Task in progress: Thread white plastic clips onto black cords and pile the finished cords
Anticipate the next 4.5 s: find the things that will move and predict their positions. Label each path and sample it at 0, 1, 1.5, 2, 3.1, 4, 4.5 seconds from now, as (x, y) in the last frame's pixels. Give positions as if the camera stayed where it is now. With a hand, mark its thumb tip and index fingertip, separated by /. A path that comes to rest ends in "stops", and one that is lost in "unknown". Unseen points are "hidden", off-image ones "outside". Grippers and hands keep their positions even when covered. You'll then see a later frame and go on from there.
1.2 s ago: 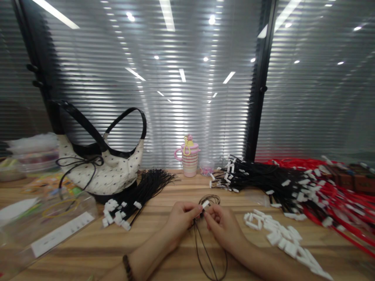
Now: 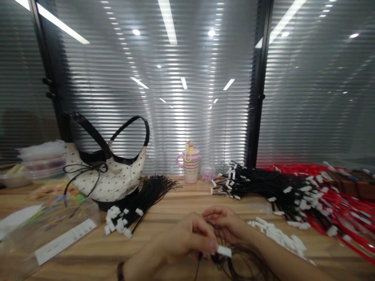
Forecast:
black cord with white clip: (224, 254) (209, 220) (209, 221) (208, 218) (205, 214) stops
left hand: (218, 247)/(218, 255) (207, 218)/(203, 227) (208, 219)/(203, 227) (206, 217)/(202, 226) (203, 211)/(200, 222) (204, 212)/(201, 223) (206, 214)/(202, 223)

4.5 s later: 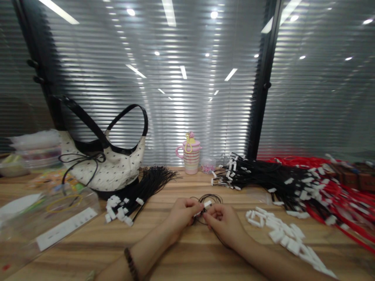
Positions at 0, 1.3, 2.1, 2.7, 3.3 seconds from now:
right hand: (204, 214)/(206, 222) (205, 215)/(204, 217) (205, 216)/(203, 216) (210, 218)/(209, 217) (215, 198)/(216, 205)

